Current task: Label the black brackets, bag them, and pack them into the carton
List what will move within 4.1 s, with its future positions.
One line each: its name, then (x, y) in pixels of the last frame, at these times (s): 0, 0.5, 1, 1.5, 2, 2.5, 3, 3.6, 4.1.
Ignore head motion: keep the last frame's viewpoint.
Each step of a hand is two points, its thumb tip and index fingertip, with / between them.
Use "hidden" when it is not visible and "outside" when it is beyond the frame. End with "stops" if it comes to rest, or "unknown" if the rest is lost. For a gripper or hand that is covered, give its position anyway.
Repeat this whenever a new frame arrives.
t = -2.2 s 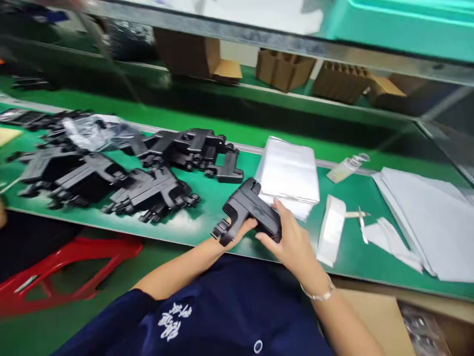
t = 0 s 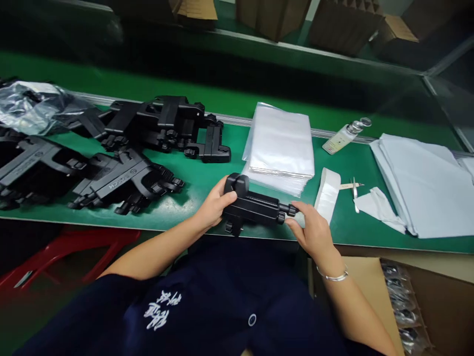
black plastic bracket: (256, 207) (258, 217) (263, 205) (261, 198) (243, 185) (261, 198) (265, 215) (266, 208) (256, 206)
left hand: (238, 194)/(241, 182) (239, 236)/(241, 201) unknown
right hand: (288, 220)/(288, 204) (288, 207)/(289, 226) (286, 208)/(282, 206) (290, 203)/(286, 204) (270, 215)/(260, 213) (285, 198)/(284, 183) unknown

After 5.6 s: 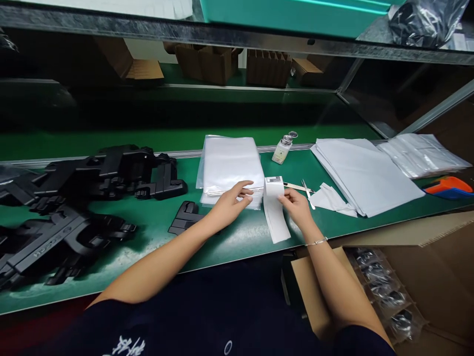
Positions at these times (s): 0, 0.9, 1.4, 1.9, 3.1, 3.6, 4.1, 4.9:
black plastic bracket: (187, 218) (187, 218) (187, 218) (187, 218) (178, 232) (178, 233) (183, 233) (194, 232)
strip of barcode labels: (276, 209) (269, 238) (271, 227) (273, 184) (272, 189) stops
small barcode sticker: hidden (284, 202) (291, 171) hidden (217, 240) stops
left hand: (253, 198)/(254, 184) (281, 205)/(266, 215) (276, 198)/(277, 194) (199, 205)/(204, 200) (205, 236)/(214, 223) (204, 236)/(212, 222) (202, 258)/(216, 248) (214, 246)/(223, 234)
right hand: (277, 195)/(278, 198) (292, 206)/(293, 208) (287, 193)/(292, 178) (289, 211)/(287, 203) (224, 233)/(226, 240) (223, 233)/(226, 240) (233, 241)/(228, 225) (233, 242)/(228, 223)

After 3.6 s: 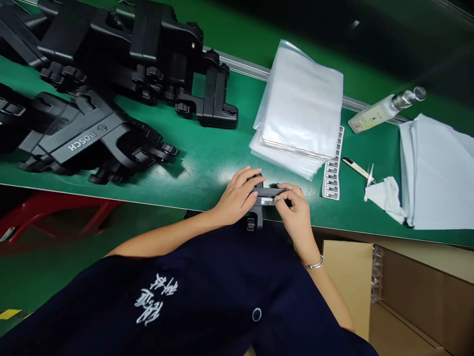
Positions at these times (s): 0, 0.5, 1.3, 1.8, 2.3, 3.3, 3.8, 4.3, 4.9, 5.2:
black plastic bracket: (264, 198) (272, 201) (287, 205) (309, 218) (382, 237) hidden hidden (374, 273) (346, 258) (365, 296)
clear plastic bag: hidden hidden hidden hidden (310, 112) (274, 174) (273, 172) (279, 175) (277, 176) (275, 174)
left hand: (254, 192)/(264, 179) (252, 214)/(263, 208) (268, 208)/(275, 198) (271, 140)/(272, 139) (289, 135)/(289, 130) (277, 220)/(291, 208) (284, 200)/(293, 187) (278, 179)/(272, 180) (257, 191)/(256, 193) (271, 194)/(262, 193)
right hand: (277, 197)/(277, 205) (285, 209)/(282, 190) (283, 209)/(282, 188) (298, 207)/(287, 193) (334, 216)/(321, 199) unknown

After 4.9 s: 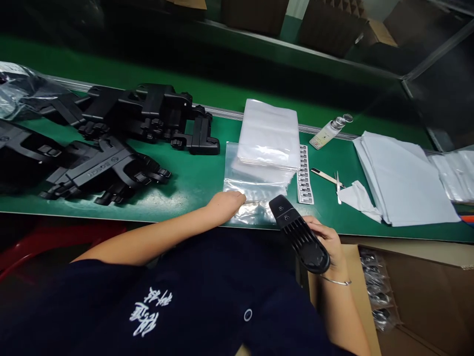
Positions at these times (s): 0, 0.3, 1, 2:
black plastic bracket: (298, 233) (298, 247) (269, 242) (252, 195)
clear plastic bag: (256, 188) (254, 186) (252, 189) (243, 193)
left hand: (239, 202)/(239, 204) (252, 204)/(244, 204) (253, 207)/(253, 213) (317, 245)/(335, 244)
right hand: (311, 237)/(306, 226) (312, 247)/(304, 233) (297, 243)/(284, 230) (267, 213)/(262, 200)

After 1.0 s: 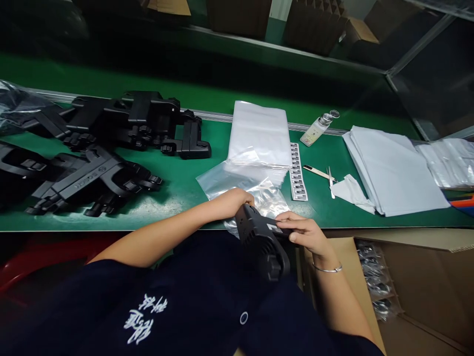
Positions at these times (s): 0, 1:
black plastic bracket: (264, 240) (245, 195)
clear plastic bag: (244, 190) (236, 194)
left hand: (247, 207)/(247, 214) (310, 240)/(328, 237)
right hand: (291, 239)/(278, 227) (260, 213)/(255, 200)

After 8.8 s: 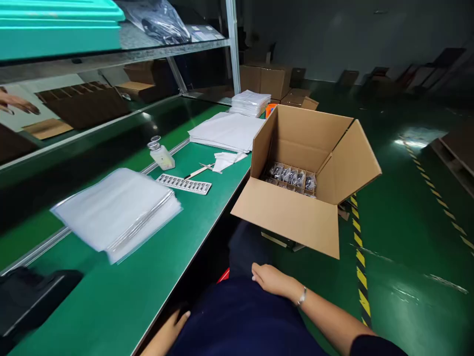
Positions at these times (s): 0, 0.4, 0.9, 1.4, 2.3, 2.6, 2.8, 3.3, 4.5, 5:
open cardboard carton with dividers: (298, 176) (298, 176) (298, 176) (298, 176) (298, 176) (300, 181) (300, 176) (307, 177) (303, 152) (295, 135)
left hand: (196, 308)/(193, 306) (250, 208)/(254, 205) (256, 203)/(264, 184) (259, 204)/(265, 185) (259, 206)/(266, 184) (253, 200)/(266, 186) (252, 200)/(265, 187) (257, 198)/(267, 187) (261, 130)/(252, 135) (254, 132)/(254, 136)
right hand: (252, 272)/(253, 274) (301, 158)/(297, 165) (296, 196)/(297, 194) (297, 193)/(299, 191) (292, 195)/(289, 192) (300, 211)/(298, 206) (297, 211)/(300, 210) (300, 208)/(296, 210) (295, 207)/(295, 205) (268, 189)/(265, 186)

